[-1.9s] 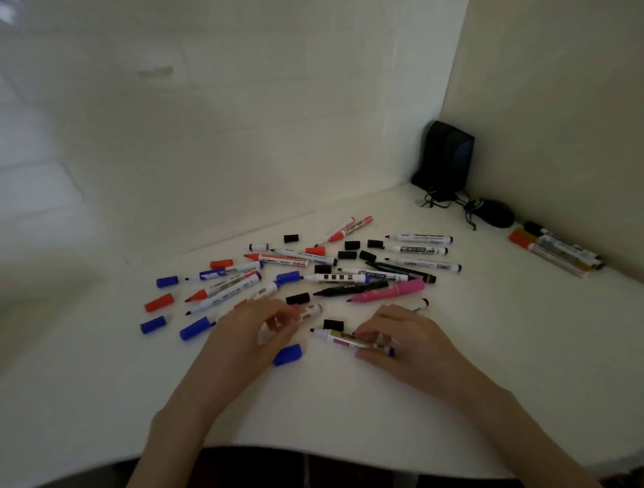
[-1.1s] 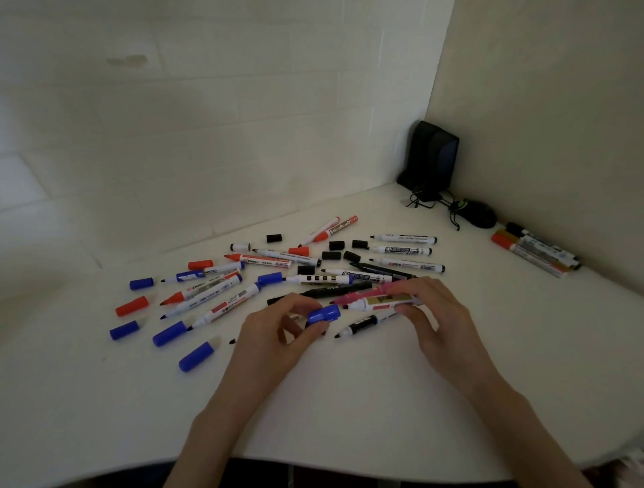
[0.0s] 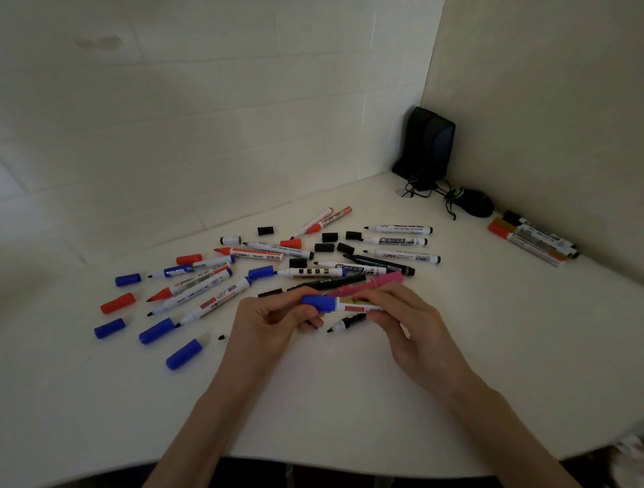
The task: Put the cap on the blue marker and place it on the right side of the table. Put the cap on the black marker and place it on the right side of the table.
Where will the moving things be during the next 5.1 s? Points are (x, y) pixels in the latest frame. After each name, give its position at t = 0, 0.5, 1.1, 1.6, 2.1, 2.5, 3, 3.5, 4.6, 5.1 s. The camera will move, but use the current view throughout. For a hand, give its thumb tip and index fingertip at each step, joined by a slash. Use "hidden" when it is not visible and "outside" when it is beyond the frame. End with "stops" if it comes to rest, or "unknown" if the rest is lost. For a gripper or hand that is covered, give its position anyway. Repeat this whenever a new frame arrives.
white marker with blue end and gold-red label: (360, 305) (374, 298) (514, 251) (529, 243) (530, 249) stops
blue marker cap: (319, 303) (329, 283) (474, 237) (493, 233) stops
white marker with black label: (352, 321) (352, 321) (352, 321) (352, 321) (352, 321) (362, 312) (375, 296) (362, 298) (338, 308) (366, 298)
black marker cap: (307, 322) (307, 322) (307, 322) (307, 322) (308, 323) (308, 324) (307, 306) (309, 310) (304, 311) (329, 299)
left hand: (307, 307)/(322, 292) (328, 293)/(330, 259) (405, 297)/(413, 280) (406, 294)/(409, 277) (369, 292)/(378, 279) (304, 316)/(311, 301) (311, 314)/(313, 296) (316, 317)/(317, 298) (309, 320)/(312, 301) (329, 316)/(326, 284)
right hand: (372, 308)/(360, 291) (372, 305)/(368, 282) (509, 256)/(509, 246) (530, 250)/(530, 238) (463, 245)/(461, 229) (367, 323)/(360, 307) (378, 303)/(365, 287) (370, 301)/(355, 286) (350, 304)/(342, 291) (365, 300)/(359, 284)

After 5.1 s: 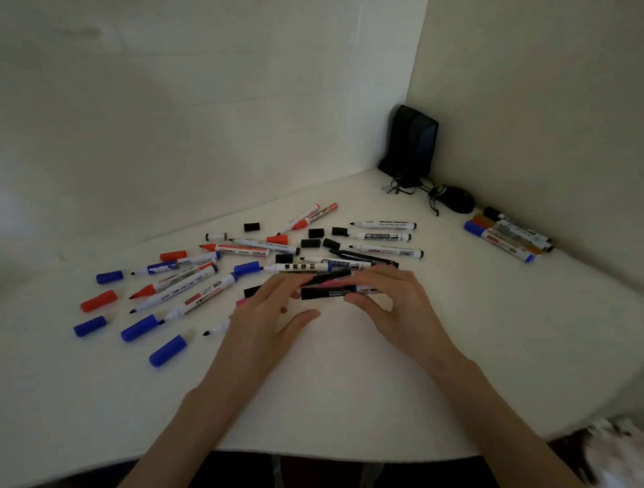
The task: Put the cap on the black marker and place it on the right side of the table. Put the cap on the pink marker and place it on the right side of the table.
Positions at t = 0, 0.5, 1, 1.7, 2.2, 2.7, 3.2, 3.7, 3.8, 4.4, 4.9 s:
white marker with black label: (349, 291) (474, 247) (490, 243) (490, 239) (494, 240) (495, 251) stops
black marker cap: (313, 293) (447, 234) (465, 233) (465, 232) (469, 232) (464, 233) stops
pink marker: (342, 281) (342, 281) (342, 281) (342, 281) (342, 281) (342, 281) (348, 282) (351, 286) (350, 287) (347, 273) (326, 288)
pink marker cap: (240, 303) (240, 303) (240, 303) (240, 303) (240, 303) (240, 303) (240, 303) (250, 302) (249, 301) (297, 286) (296, 290)
left hand: (313, 309)/(310, 279) (345, 312)/(353, 295) (346, 309)/(358, 302) (339, 311)/(351, 305) (330, 320)/(346, 307) (327, 314)/(342, 304) (279, 323)/(295, 309) (252, 298)/(244, 291) (252, 298)/(243, 291) (295, 297)/(295, 282) (293, 299)/(296, 284)
right hand: (349, 293)/(342, 278) (472, 250)/(473, 243) (492, 246)/(494, 234) (490, 246)/(493, 232) (495, 245)/(491, 235) (462, 241)/(464, 229) (337, 282)/(331, 276) (335, 296)/(334, 286) (335, 295)/(335, 287) (346, 275)/(335, 263) (335, 284)/(322, 273)

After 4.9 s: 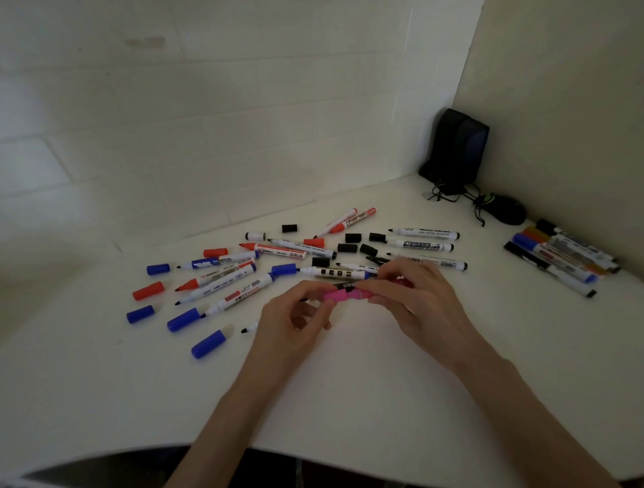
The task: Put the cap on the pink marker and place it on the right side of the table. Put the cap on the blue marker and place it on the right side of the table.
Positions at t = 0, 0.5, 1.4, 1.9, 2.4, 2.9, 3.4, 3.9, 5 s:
pink marker: (361, 294) (363, 299) (352, 306) (341, 314) (441, 256) (543, 268) (541, 258) (538, 257) (545, 265)
pink marker cap: (335, 296) (331, 301) (328, 305) (322, 315) (404, 243) (513, 257) (514, 246) stops
white marker with blue end and gold-red label: (252, 328) (252, 328) (252, 328) (252, 328) (252, 328) (252, 328) (252, 328) (252, 328) (282, 317)
left hand: (332, 304)/(335, 289) (323, 304)/(331, 295) (325, 310)/(328, 304) (318, 270)/(361, 284) (353, 286)/(373, 280) (376, 318)/(396, 312) (371, 320)/(390, 315) (370, 319)/(389, 315) (206, 359)/(200, 343)
right hand: (375, 293)/(362, 281) (365, 305)/(360, 283) (361, 309)/(356, 295) (346, 315)/(342, 300) (430, 263)/(435, 251) (536, 270)/(543, 267) (534, 261)/(539, 251) (531, 259)/(542, 250) (282, 326)/(276, 311)

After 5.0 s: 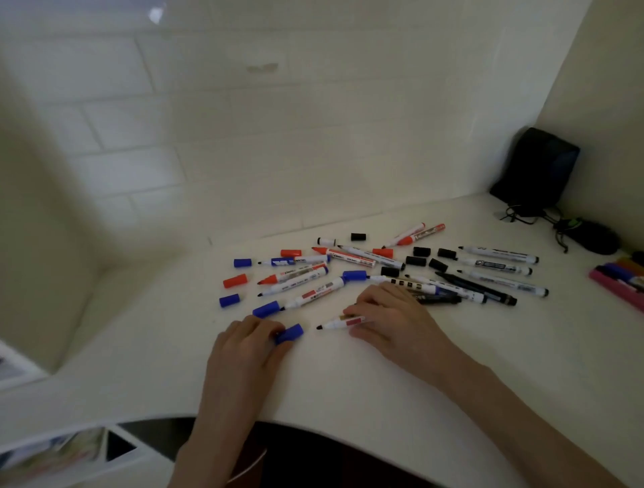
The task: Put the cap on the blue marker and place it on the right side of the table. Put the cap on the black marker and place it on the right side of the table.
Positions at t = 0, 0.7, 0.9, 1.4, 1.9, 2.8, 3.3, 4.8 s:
white marker with blue end and gold-red label: (350, 321) (409, 302) (399, 306) (398, 308) (400, 309) (620, 297) (641, 299) outside
blue marker cap: (288, 334) (356, 312) (358, 314) (361, 310) (365, 309) (578, 281) (602, 282) (603, 282)
all-black marker: (433, 299) (433, 299) (433, 299) (433, 299) (433, 299) (433, 299) (433, 299) (419, 306)
left hand: (285, 349)/(280, 334) (356, 323)/(356, 304) (358, 323)/(361, 304) (356, 313)/(365, 301) (363, 310)/(368, 301) (444, 321)/(456, 311) (430, 333)/(445, 325) (368, 301)/(367, 284)
right hand: (355, 329)/(350, 314) (414, 302)/(404, 293) (406, 305)/(396, 295) (400, 313)/(395, 298) (402, 314)/(397, 301) (606, 296)/(609, 288) (631, 310)/(632, 287) (422, 309)/(419, 301)

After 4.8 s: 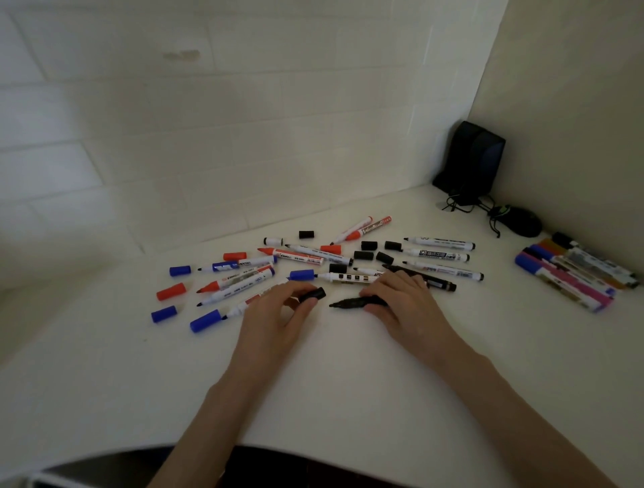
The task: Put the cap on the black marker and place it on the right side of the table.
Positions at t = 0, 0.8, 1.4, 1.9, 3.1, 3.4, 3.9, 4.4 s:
all-black marker: (362, 302) (360, 296) (351, 307) (356, 309) (543, 277) (548, 279) (557, 291) (557, 291)
black marker cap: (312, 295) (317, 299) (316, 305) (321, 307) (512, 262) (524, 264) (518, 265) (518, 265)
white marker with black end and blue lettering: (372, 272) (372, 272) (372, 272) (372, 272) (372, 272) (372, 272) (372, 272) (402, 278)
left hand: (312, 300)/(312, 283) (319, 304)/(324, 290) (323, 310)/(329, 299) (330, 312)/(333, 307) (352, 301)/(367, 301) (348, 310)/(364, 308) (346, 314)/(366, 314) (347, 316)/(364, 317)
right hand: (368, 303)/(366, 295) (369, 296)/(364, 287) (361, 307)/(355, 294) (364, 308)/(356, 301) (541, 285)/(543, 270) (551, 292)/(551, 271) (437, 273)/(433, 263) (420, 276)/(416, 266)

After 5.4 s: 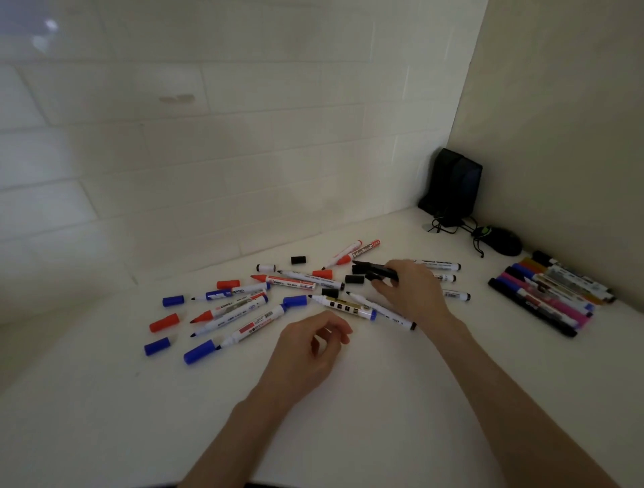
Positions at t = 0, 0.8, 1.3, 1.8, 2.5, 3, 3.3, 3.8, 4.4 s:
black marker with printed barrel: (380, 270) (366, 301) (364, 306) (356, 310) (346, 316) (372, 317) (444, 310) (523, 305) (516, 299)
black marker cap: (373, 277) (323, 302) (324, 303) (325, 310) (319, 315) (337, 317) (410, 299) (497, 293) (493, 288)
left hand: (336, 335)/(351, 333) (318, 301)/(323, 296) (320, 305)/(324, 297) (323, 314)/(332, 302) (317, 316)/(330, 308) (341, 330)/(345, 310) (366, 336)/(375, 316) (351, 343)/(367, 333) (351, 341)/(363, 334)
right hand: (374, 279)/(384, 280) (370, 303)/(357, 288) (364, 307)/(354, 290) (358, 314)/(354, 298) (352, 316)/(349, 306) (363, 323)/(361, 309) (435, 312)/(433, 301) (521, 309)/(523, 299) (510, 304)/(510, 285)

